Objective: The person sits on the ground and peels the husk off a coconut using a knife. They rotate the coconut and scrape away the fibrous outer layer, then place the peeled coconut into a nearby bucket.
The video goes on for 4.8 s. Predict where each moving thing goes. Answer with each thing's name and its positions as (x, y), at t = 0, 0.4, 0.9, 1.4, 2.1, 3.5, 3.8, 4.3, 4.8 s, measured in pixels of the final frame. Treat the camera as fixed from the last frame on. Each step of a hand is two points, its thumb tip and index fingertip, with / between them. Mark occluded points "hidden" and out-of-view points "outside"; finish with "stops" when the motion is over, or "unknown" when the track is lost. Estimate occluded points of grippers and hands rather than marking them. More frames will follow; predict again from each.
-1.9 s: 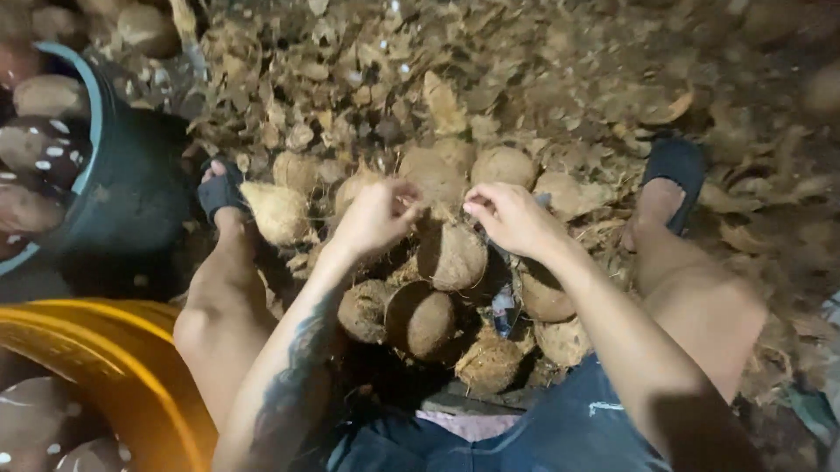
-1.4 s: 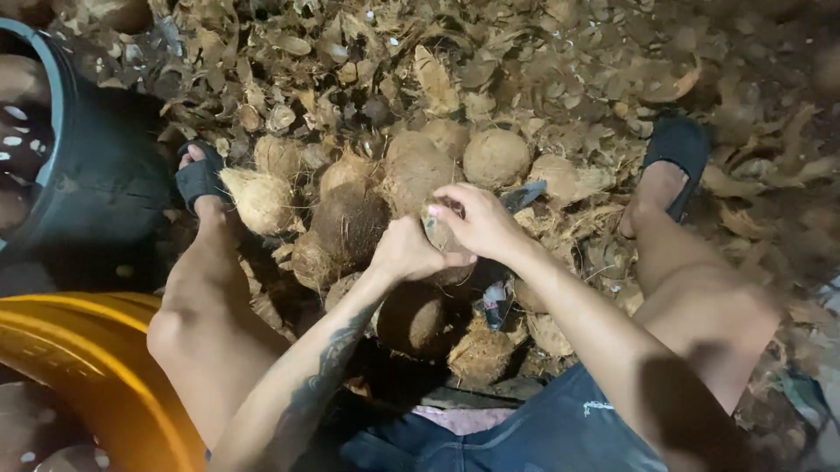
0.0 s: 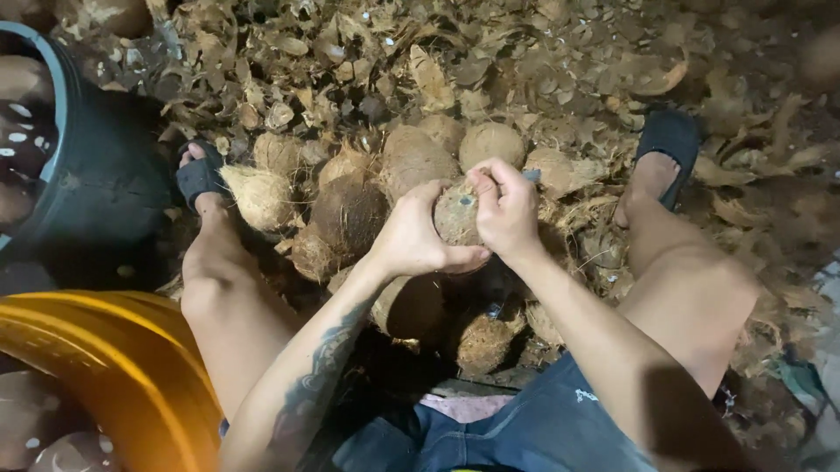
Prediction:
brown coconut: (459, 220) (468, 227) (448, 220) (470, 224) (459, 227) (456, 235) (469, 241) (489, 240) (308, 297)
strip of coconut husk: hidden (486, 179) (471, 180) (507, 164) (478, 149) (526, 140) (561, 110) (607, 123) hidden
left hand: (478, 259)/(455, 192) (486, 258)/(459, 191) (472, 253)/(450, 178) (493, 263)/(471, 180) (475, 220)/(464, 179) (471, 247)/(462, 184) (482, 266)/(478, 191) (495, 282)/(499, 195) (331, 322)/(307, 262)
right hand: (472, 169)/(468, 182) (491, 157)/(481, 176) (460, 188)/(474, 183) (527, 133)/(517, 144) (466, 183)/(482, 209) (466, 179)/(451, 186) (530, 139)/(507, 167) (600, 130)/(574, 138) (756, 40)/(757, 23)

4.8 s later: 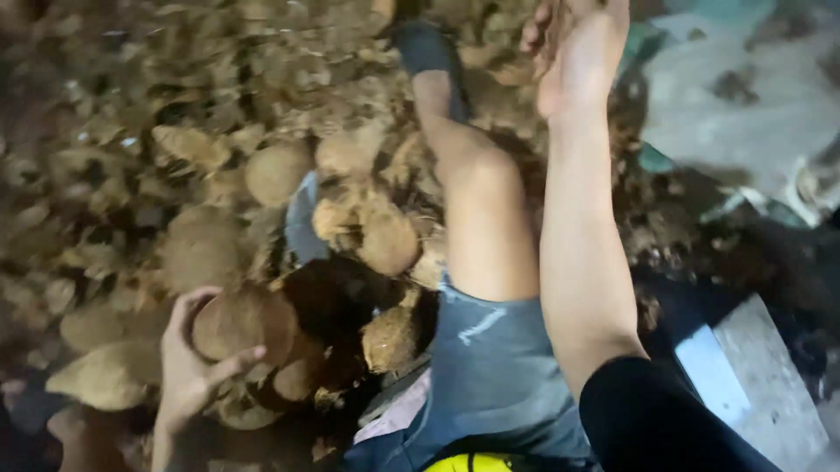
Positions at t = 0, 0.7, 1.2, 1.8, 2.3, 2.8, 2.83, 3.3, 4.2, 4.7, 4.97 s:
brown coconut: (244, 329) (223, 368) (313, 292) (318, 255) (343, 251) (344, 251) (342, 249) (329, 247) (340, 254) stops
curved knife with pink-banded handle: (307, 236) (307, 236) (307, 236) (403, 253) (445, 251) (425, 275) (423, 272) (401, 272) (383, 293) (381, 300) (371, 300)
left hand: (263, 347)/(226, 294) (246, 392)/(209, 332) (326, 319)/(277, 249) (350, 280)/(311, 224) (364, 276)/(333, 222) (363, 275)/(322, 217) (363, 270)/(321, 217) (345, 252)/(301, 218) (306, 236)/(309, 227) stops
right hand: outside (533, 148)/(546, 134) (450, 205)/(445, 190) (415, 283)/(430, 246) (450, 275)/(451, 250) (427, 304)/(431, 285) (426, 306)/(431, 289) (448, 282)/(429, 302) (455, 353)/(434, 352) (428, 328)/(431, 357) (437, 320)/(423, 352)

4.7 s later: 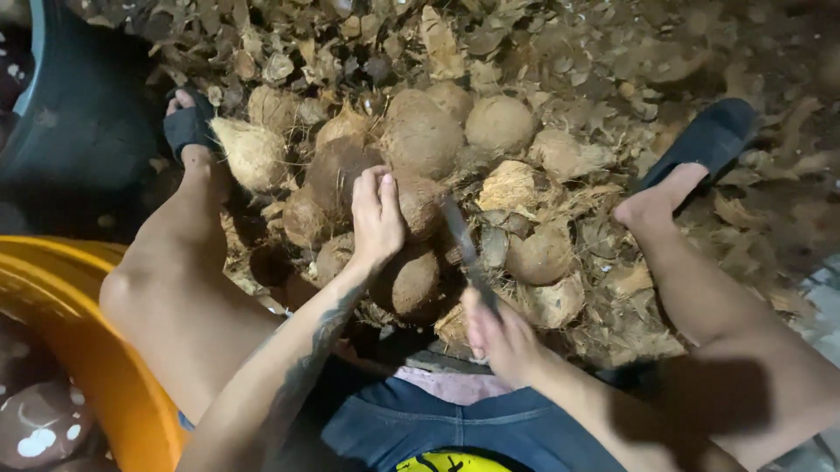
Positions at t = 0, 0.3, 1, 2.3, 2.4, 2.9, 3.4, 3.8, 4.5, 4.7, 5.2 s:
brown coconut: (411, 206) (413, 206) (415, 212) (357, 158) (363, 167) (374, 176) (371, 181) (372, 174) (377, 180) (375, 177) (382, 168)
curved knife with pink-banded handle: (472, 269) (503, 267) (504, 265) (495, 280) (450, 239) (456, 247) (433, 250) (513, 342) (450, 255) (562, 351) (522, 324)
left hand: (385, 178)/(389, 172) (386, 179)/(390, 175) (419, 185)/(391, 180) (307, 121)/(359, 116) (322, 128)/(370, 126) (339, 142)/(377, 143) (337, 149)/(373, 145) (335, 138)/(373, 140) (346, 146)/(382, 148) (341, 139)/(378, 143) (348, 137)/(377, 137)
right hand: (482, 309)/(475, 339) (515, 307)/(483, 333) (483, 303)/(485, 319) (457, 296)/(458, 321) (435, 254)/(445, 289) (456, 259)/(449, 290) (440, 271)/(446, 298) (504, 402)/(482, 335) (430, 277)/(444, 301) (456, 347)/(486, 268) (446, 335)/(454, 345)

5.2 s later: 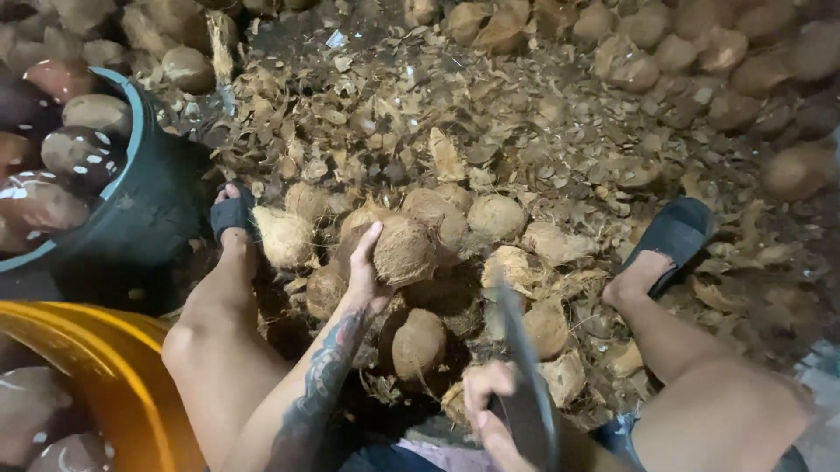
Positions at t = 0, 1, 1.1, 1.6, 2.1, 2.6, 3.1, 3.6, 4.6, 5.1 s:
brown coconut: (403, 252) (404, 259) (400, 260) (406, 258) (404, 263) (405, 258) (423, 279) (406, 263) (394, 256) (400, 254)
curved knife with pink-banded handle: (528, 380) (500, 349) (567, 401) (531, 357) (546, 347) (533, 342) (481, 356) (555, 363) (503, 337) (481, 338)
left hand: (378, 227)/(399, 228) (378, 235)/(396, 234) (373, 232)/(395, 230) (382, 238)/(393, 234) (381, 236)/(396, 234) (382, 234)/(392, 229) (408, 258)/(422, 236) (389, 234)/(411, 238) (372, 232)/(400, 229) (375, 233)/(402, 229)
right hand: (462, 393)/(470, 401) (460, 391)/(473, 409) (448, 380)/(462, 390) (457, 394)/(462, 393) (480, 394)/(489, 404) (480, 383)/(483, 393) (456, 391)/(468, 387) (488, 390)/(500, 406) (481, 369)/(483, 373) (462, 368)/(471, 378)

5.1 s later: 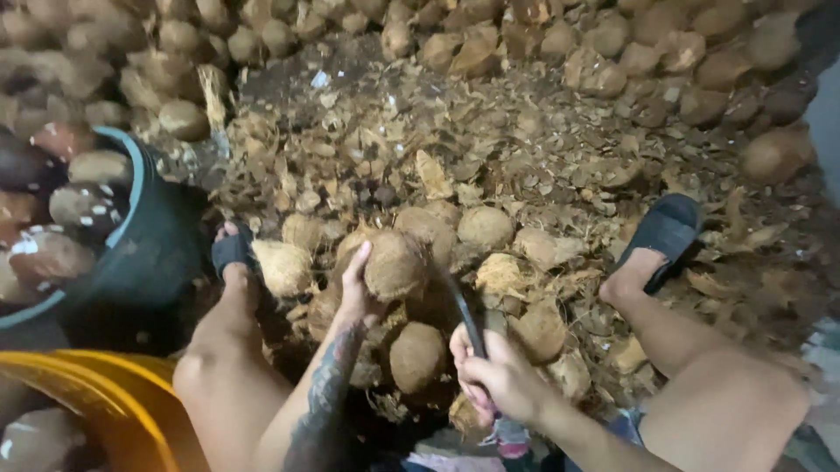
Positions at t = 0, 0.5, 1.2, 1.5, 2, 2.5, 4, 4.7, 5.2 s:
brown coconut: (394, 266) (398, 269) (409, 279) (401, 281) (382, 280) (396, 285) (401, 281) stops
curved knife with pink-banded handle: (474, 334) (476, 326) (530, 364) (465, 332) (465, 329) (445, 321) (458, 305) (475, 317) (458, 319)
left hand: (368, 248)/(395, 242) (371, 249)/(397, 244) (389, 254)/(409, 251) (370, 258)/(398, 252) (353, 257)/(383, 248) (371, 256)/(391, 260) (383, 252)/(399, 257) (371, 252)/(399, 249) (377, 249)/(399, 248)
right hand: (459, 366)/(467, 374) (463, 352)/(470, 356) (475, 377)/(475, 377) (474, 362)/(468, 348) (453, 361)/(452, 349) (441, 340)/(444, 351) (455, 323)/(463, 356) (481, 337)/(460, 362) (458, 312)/(465, 361)

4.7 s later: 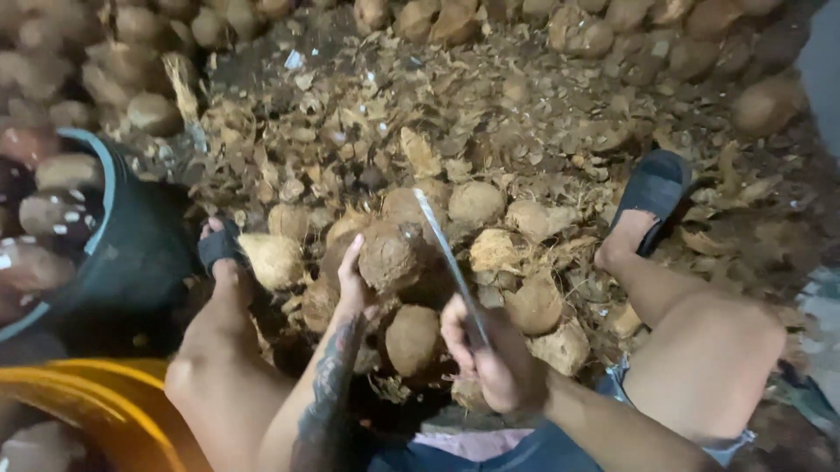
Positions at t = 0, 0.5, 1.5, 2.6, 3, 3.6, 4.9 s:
brown coconut: (388, 258) (394, 261) (383, 255) (385, 257) (384, 258) (398, 266) (398, 276)
curved knife with pink-banded handle: (466, 299) (451, 299) (443, 295) (476, 275) (445, 294) (461, 301) (474, 291)
left hand: (358, 235)/(387, 231) (364, 232)/(388, 229) (351, 229)/(390, 232) (342, 233)/(378, 233) (350, 236)/(383, 229) (367, 238)/(395, 236) (378, 237)/(393, 244)
right hand: (473, 320)/(454, 345) (450, 293)/(459, 341) (441, 323)/(448, 334) (467, 285)/(470, 311) (445, 300)/(449, 308) (452, 298)/(456, 296) (479, 335)/(473, 348)

